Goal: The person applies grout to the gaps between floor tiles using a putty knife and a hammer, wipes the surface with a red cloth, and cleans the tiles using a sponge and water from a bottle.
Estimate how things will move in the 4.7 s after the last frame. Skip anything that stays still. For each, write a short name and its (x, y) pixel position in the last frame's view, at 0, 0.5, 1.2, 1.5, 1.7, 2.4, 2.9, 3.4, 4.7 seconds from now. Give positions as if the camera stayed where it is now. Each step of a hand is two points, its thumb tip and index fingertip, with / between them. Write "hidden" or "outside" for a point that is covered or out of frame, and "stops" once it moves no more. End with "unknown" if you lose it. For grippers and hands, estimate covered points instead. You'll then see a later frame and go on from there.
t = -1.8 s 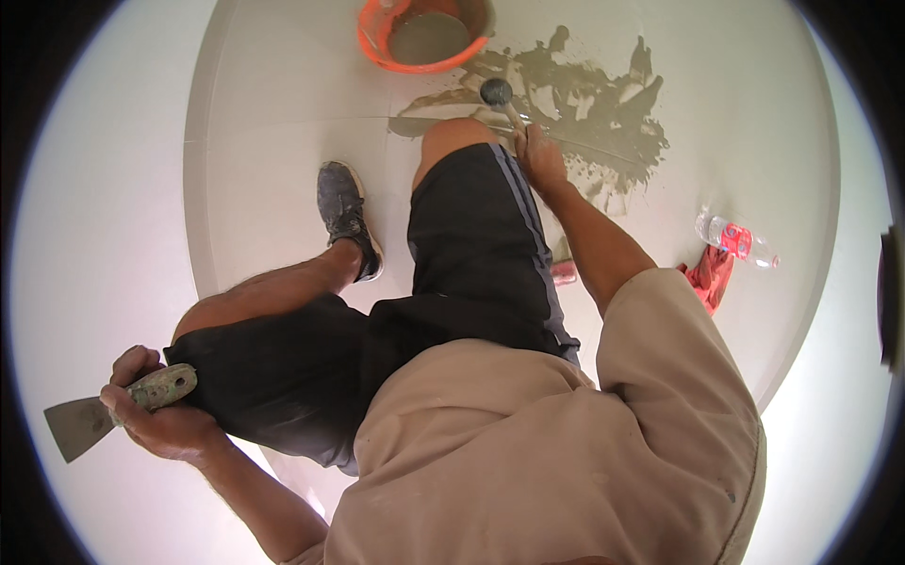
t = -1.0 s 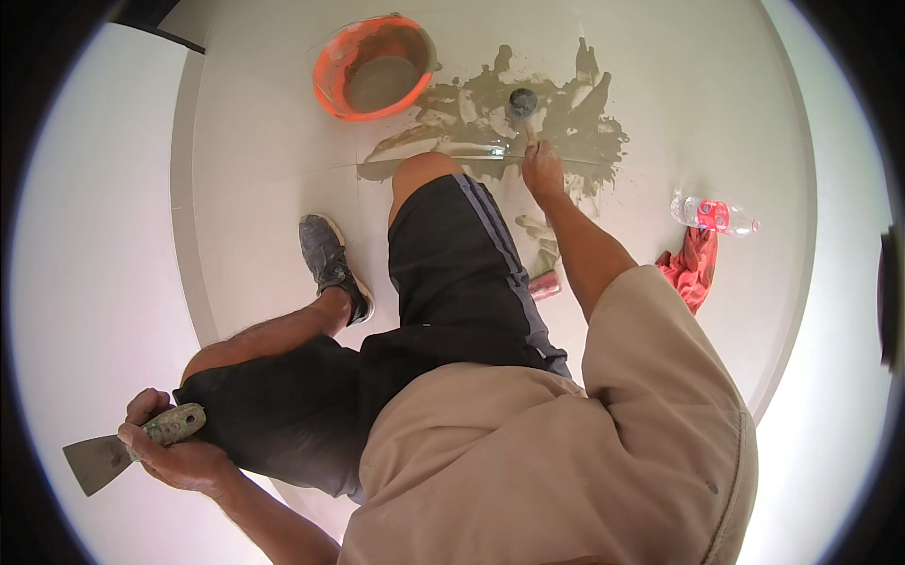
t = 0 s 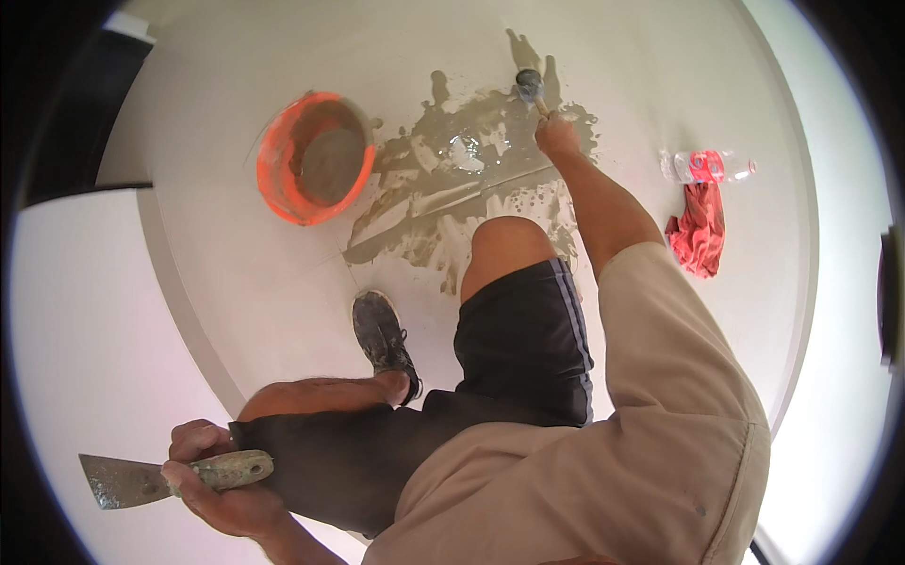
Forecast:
putty knife with green handle: (170, 477) (201, 252) (234, 230) (306, 204) (444, 60) (348, 33) (399, 48) (409, 53) (445, 64)
rubber mallet with wooden handle: (536, 97) (631, 237) (631, 292) stops
clear plastic bottle with red label: (706, 167) (706, 167) (709, 166) (700, 180) (665, 216) (596, 269) (595, 263) (602, 259) (687, 214)
left hand: (166, 468)/(214, 443) (212, 234)/(265, 259) (251, 207)/(286, 238) (279, 149)/(330, 173) (460, 45)/(484, 91) (386, 25)/(396, 64) (435, 40)/(441, 75) (446, 49)/(450, 81) (468, 71)/(469, 97)
right hand: (544, 115)/(549, 118) (622, 258)/(622, 261) (698, 147)/(722, 171) (701, 162)/(729, 166) (662, 187)/(693, 165) (579, 255)/(594, 211) (578, 248)/(597, 204) (585, 247)/(597, 204) (682, 201)/(719, 208)

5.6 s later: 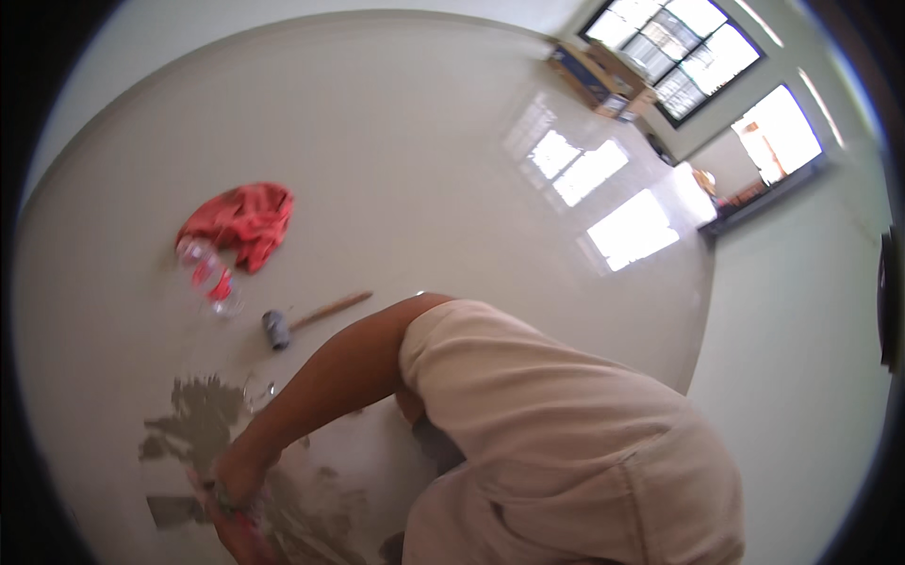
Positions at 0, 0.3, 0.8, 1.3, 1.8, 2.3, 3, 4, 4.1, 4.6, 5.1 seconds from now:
putty knife with green handle: (202, 507) (229, 417) (201, 332) (178, 378) (182, 424) (235, 460) (262, 438) (230, 373) (228, 356) (267, 375) (263, 389)
left hand: (206, 487)/(208, 467) (237, 523)/(227, 522) outside outside outside outside outside outside (211, 564)/(226, 563) stops
right hand: (240, 505)/(235, 497) (247, 426)/(231, 411) (202, 327)/(199, 324) (178, 370)/(175, 372) (182, 422)/(178, 417) (224, 452)/(225, 452) (260, 435)/(256, 428) (240, 380)/(241, 374) (239, 363)/(241, 356) (288, 371)/(276, 364) (284, 386)/(276, 380)

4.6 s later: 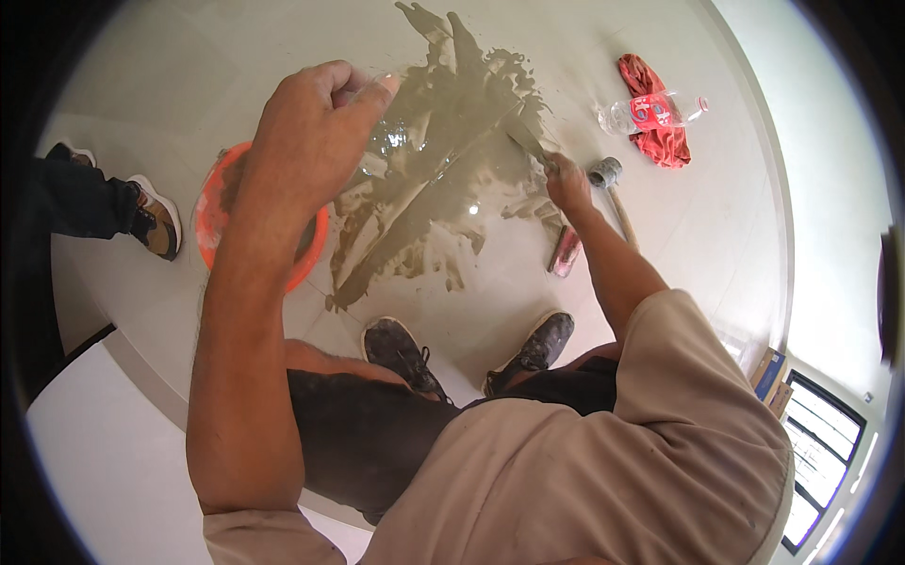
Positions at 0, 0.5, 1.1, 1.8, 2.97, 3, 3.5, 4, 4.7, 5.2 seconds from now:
putty knife with green handle: (537, 151) (521, 148) (504, 217) (470, 206) (383, 135) (387, 133) (453, 104) (498, 191) (526, 190) (309, 171)
orange bucket of grout: (263, 218) (263, 218) (263, 218) (263, 218) (263, 218) (263, 218) (263, 218) (263, 218) (271, 208) (274, 196)
left hand: (396, 80)/(367, 111) (423, 76)/(391, 104) (383, 73)/(355, 102) (374, 78)/(349, 106) (324, 60)/(323, 99) (317, 66)/(313, 103) (301, 62)/(298, 103) (308, 77)/(301, 100) (209, 225)/(201, 245) (214, 203)/(215, 228)
right hand: (552, 174)/(551, 160) (537, 172)/(533, 161) (511, 236)/(512, 218) (467, 244)/(468, 215) (400, 125)/(391, 123) (403, 130)/(396, 128) (467, 115)/(467, 111) (511, 211)/(509, 191) (523, 198)/(529, 182) (340, 165)/(343, 157)

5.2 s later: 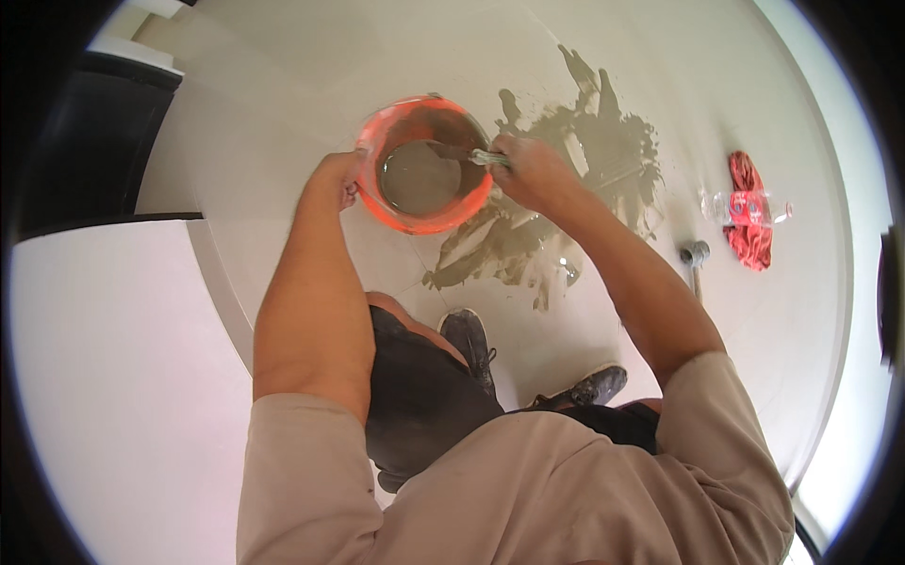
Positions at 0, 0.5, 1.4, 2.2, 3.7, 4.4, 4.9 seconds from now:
putty knife with green handle: (471, 155) (438, 184) (498, 137) (652, 165) (656, 210) (643, 207) (612, 208)
orange bucket of grout: (424, 165) (428, 163) (472, 138) (547, 130) (592, 145) (598, 155) (599, 160)
left hand: (369, 147)/(362, 167) (383, 131)/(367, 159) (446, 104)/(424, 126) (533, 98)/(514, 105) (605, 117)/(587, 107) (619, 130)/(597, 121) (621, 134)/(602, 126)
right hand: (499, 162)/(501, 157) (451, 178)/(457, 176) (500, 133)/(512, 136) (663, 181)/(661, 185) (672, 231)/(666, 230) (656, 226)/(659, 217) (638, 239)/(630, 221)

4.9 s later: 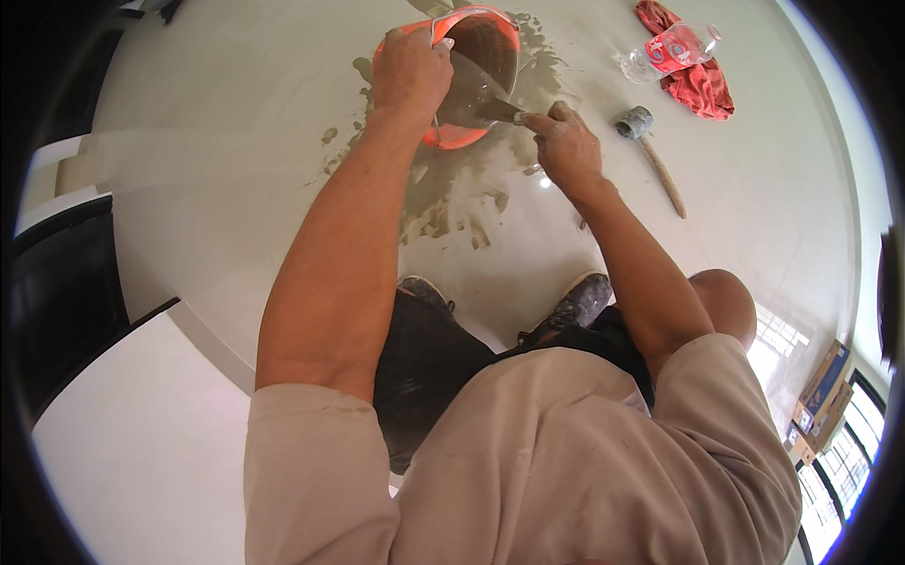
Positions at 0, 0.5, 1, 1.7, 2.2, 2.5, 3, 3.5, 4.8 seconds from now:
putty knife with green handle: (509, 114) (492, 76) (387, 94) (356, 116) (493, 101) (442, 217) (482, 115) (552, 61) (563, 97)
orange bucket of grout: (455, 76) (435, 75) (346, 94) (304, 121) (287, 121) (275, 130) (281, 136) stops
left hand: (449, 41)/(432, 44) (389, 46)/(378, 65) (287, 106)/(287, 118) (261, 136)/(262, 143) (251, 148)/(253, 160) (247, 168)/(251, 177) (239, 174)/(250, 189) (171, 131)/(173, 136) (178, 76)/(180, 86)
right hand: (543, 134)/(525, 120) (513, 80)/(511, 93) (613, 165)/(628, 163) (364, 116)/(367, 109) (506, 104)/(507, 105) (448, 227)/(452, 219) (465, 125)/(465, 127) (545, 74)/(556, 73) (568, 111)/(571, 97)

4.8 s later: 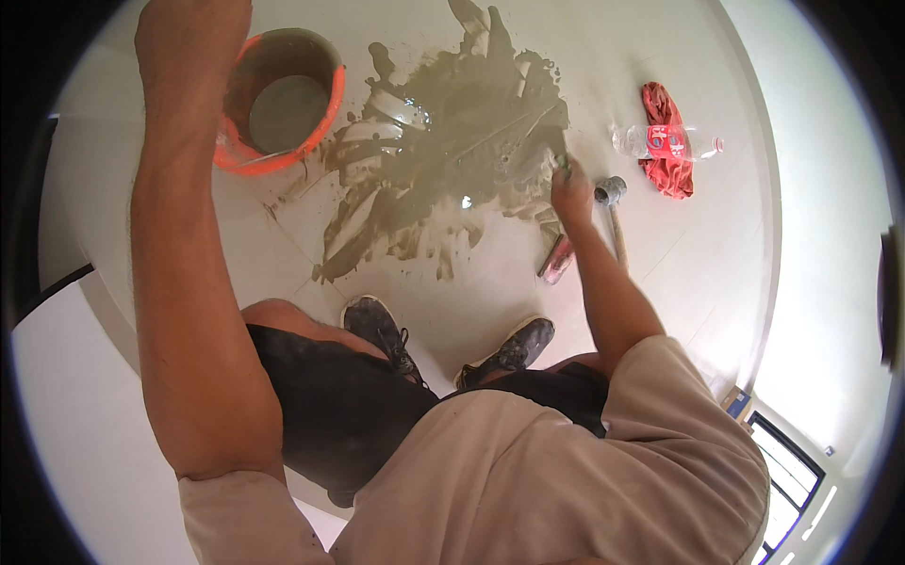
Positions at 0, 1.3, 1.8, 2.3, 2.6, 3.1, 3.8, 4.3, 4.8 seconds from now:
putty knife with green handle: (560, 153) (476, 234) (425, 264) (454, 123) (485, 103) (533, 114) (494, 92) (555, 94) (545, 74)
right hand: (565, 169)/(570, 157) (480, 260)/(485, 235) (434, 282)/(434, 254) (454, 138)/(465, 121) (496, 110)/(499, 106) (534, 116)/(539, 115) (499, 101)/(503, 94) (554, 99)/(560, 94) (544, 71)/(550, 73)

